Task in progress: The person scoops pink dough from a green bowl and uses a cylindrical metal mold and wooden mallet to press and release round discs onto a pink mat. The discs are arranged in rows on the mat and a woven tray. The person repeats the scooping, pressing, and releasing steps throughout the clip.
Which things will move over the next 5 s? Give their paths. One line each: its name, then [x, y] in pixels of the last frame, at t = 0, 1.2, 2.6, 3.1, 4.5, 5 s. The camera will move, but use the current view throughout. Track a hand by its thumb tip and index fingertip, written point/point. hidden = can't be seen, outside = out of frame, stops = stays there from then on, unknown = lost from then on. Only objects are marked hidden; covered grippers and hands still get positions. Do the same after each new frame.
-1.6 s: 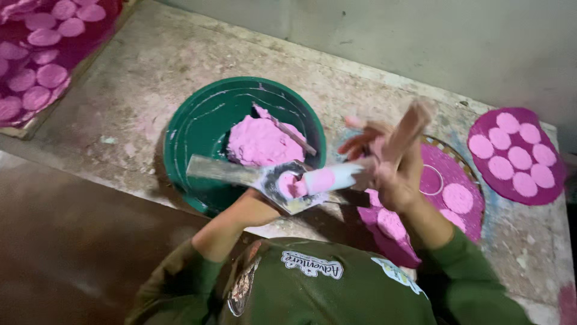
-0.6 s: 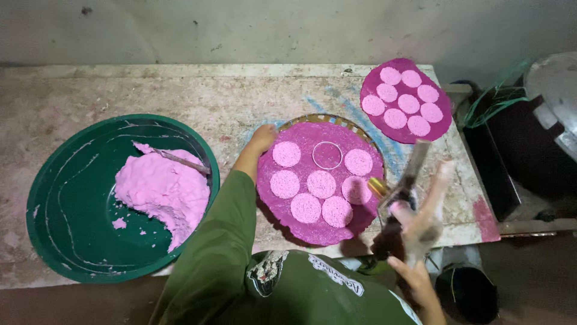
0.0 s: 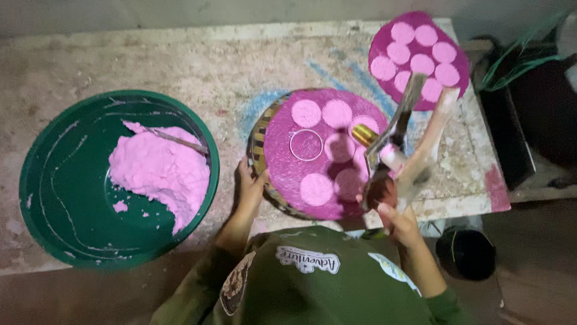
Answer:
wooden dough press with brass cylinder: [397, 162] [331, 189] [316, 144] [326, 137] [407, 148] [328, 167]
thin white ring mold: [307, 145] [311, 158] [311, 158] [311, 158] [296, 177] [300, 174]
round magenta mat with dough discs: [326, 153] [334, 141] stops
left hand: [268, 173]/[248, 157] [264, 120]/[306, 111] [260, 98]/[265, 103] [269, 94]/[276, 97] [301, 195]/[282, 160] [251, 127]/[289, 108]
right hand: [383, 207]/[376, 177] [377, 195]/[342, 221] [337, 160]/[344, 180] [349, 150]/[363, 174] [420, 196]/[391, 176] [363, 169]/[358, 197]

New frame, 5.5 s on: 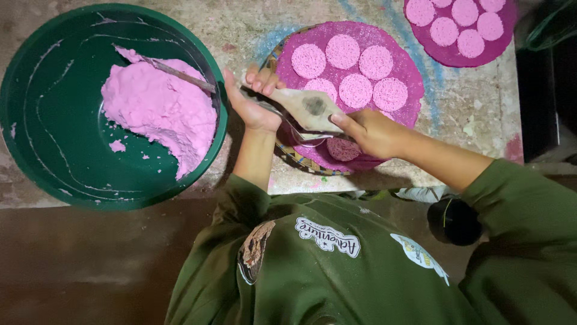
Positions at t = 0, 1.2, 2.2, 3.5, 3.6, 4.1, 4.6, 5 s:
wooden dough press with brass cylinder: [309, 110] [320, 102] [370, 86] [439, 121] [451, 122] [405, 154] [402, 158] [402, 158]
thin white ring mold: [308, 131] [308, 131] [302, 130] [269, 119] [253, 140] [255, 158] [261, 153] [261, 153]
left hand: [225, 70]/[249, 82] [248, 52]/[271, 67] [282, 146]/[291, 125] [269, 145]/[236, 102] [253, 166]/[225, 126] [257, 148]/[237, 124] [255, 93]/[246, 86] [255, 72]/[248, 70]
right hand: [335, 116]/[352, 141] [346, 105]/[354, 121] [385, 119]/[364, 139] [432, 153]/[404, 164] [435, 155]/[422, 169] [389, 168]/[407, 175] [390, 68]/[394, 69] [391, 65]/[393, 66]

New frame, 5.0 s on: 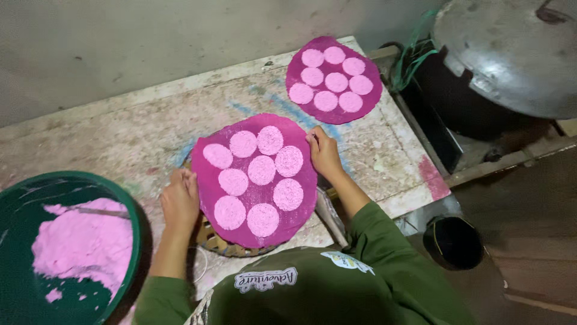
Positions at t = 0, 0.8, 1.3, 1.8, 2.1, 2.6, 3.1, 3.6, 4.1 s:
wooden dough press with brass cylinder: [330, 217] [330, 217] [330, 217] [322, 188] [352, 173] [255, 161] [260, 149] [277, 150] [272, 163]
thin white ring mold: [191, 264] [191, 264] [191, 264] [191, 264] [191, 264] [191, 264] [159, 245] [181, 242] [189, 204]
round magenta mat with dough discs: [255, 179] [357, 128] [350, 115] stops
round woven bamboo tray: [248, 194] [248, 194] [248, 194] [246, 164] [255, 159] [262, 149] [270, 138] [287, 137] [278, 154]
left hand: [196, 174]/[190, 174] [293, 122]/[285, 109] [191, 224]/[161, 223] [232, 203]/[228, 193] [237, 196]/[232, 183] [226, 206]/[223, 198] [206, 230]/[190, 224] [211, 231]/[209, 230] [226, 196]/[220, 196]
right hand: [306, 131]/[309, 132] [409, 141]/[415, 133] [337, 191]/[342, 180] [334, 203]/[344, 176] [358, 200]/[376, 179] [287, 174]/[287, 151] [316, 159]/[315, 161] [335, 169]/[330, 158] [330, 183]/[324, 170]

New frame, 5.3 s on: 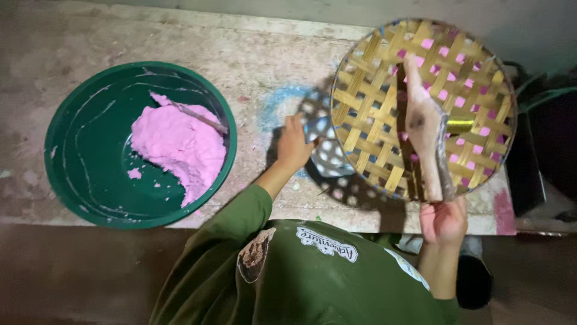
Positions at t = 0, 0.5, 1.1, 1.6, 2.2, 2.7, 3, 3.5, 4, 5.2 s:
wooden dough press with brass cylinder: [428, 126] [403, 116] [197, 108] [192, 127] [204, 130] [204, 128] [202, 127] [220, 103] [215, 120] [448, 153]
thin white ring mold: hidden [285, 157] [86, 233] [34, 227] [60, 200] [89, 182] [102, 176] [144, 156] [156, 171] [389, 184]
round woven bamboo tray: [424, 110] [399, 106] [184, 107] [183, 126] [198, 127] [196, 127] [184, 128] [184, 128] [183, 145] [411, 167]
square blue plastic bowl: [332, 149] [299, 152] [87, 225] [39, 220] [81, 192] [111, 173] [126, 166] [177, 143] [163, 161] [405, 168]
green basin with pink dough: [141, 144] [141, 144] [141, 144] [141, 144] [141, 144] [141, 144] [141, 144] [141, 144] [162, 148] [407, 167]
left hand: [315, 138]/[301, 112] [263, 157]/[259, 138] [63, 275]/[40, 261] [17, 277]/outside [44, 241]/[25, 218] [71, 214]/[54, 195] [83, 203]/[68, 187] [124, 165]/[114, 151] [76, 147]/[86, 146] [326, 137]/[322, 127]
right hand: [448, 194]/[452, 172] [436, 174]/[434, 162] [261, 126]/[250, 117] [250, 137]/[246, 139] [268, 137]/[272, 137] [265, 136]/[286, 139] [220, 149]/[212, 117] [237, 130]/[234, 103] [255, 96]/[248, 105] [499, 157]/[500, 154]

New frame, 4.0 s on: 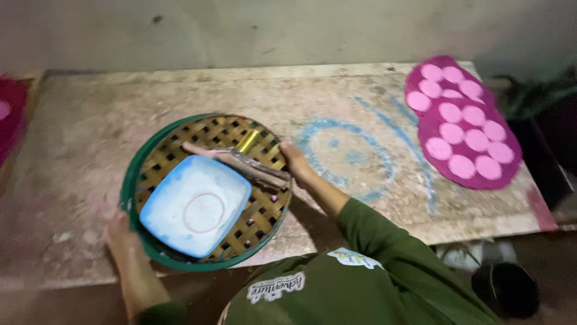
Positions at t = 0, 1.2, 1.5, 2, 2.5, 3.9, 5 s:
wooden dough press with brass cylinder: [239, 161] [459, 163] [453, 144] hidden hidden hidden hidden
thin white ring mold: [204, 213] [410, 196] hidden hidden hidden hidden hidden
round woven bamboo tray: [215, 188] [427, 181] [420, 155] hidden hidden hidden hidden
square blue plastic bowl: [196, 206] [421, 183] [427, 165] hidden hidden hidden hidden
green basin with pink dough: [206, 191] [424, 181] [415, 155] hidden hidden hidden hidden
left hand: [118, 203]/[124, 201] [344, 163]/[339, 155] [256, 201]/[253, 191] [93, 320]/[92, 307] outside outside outside
right hand: [277, 135]/[270, 144] [507, 161]/[507, 158] [434, 161]/[437, 160] [227, 264]/[232, 264] [64, 240]/[75, 246] outside unknown

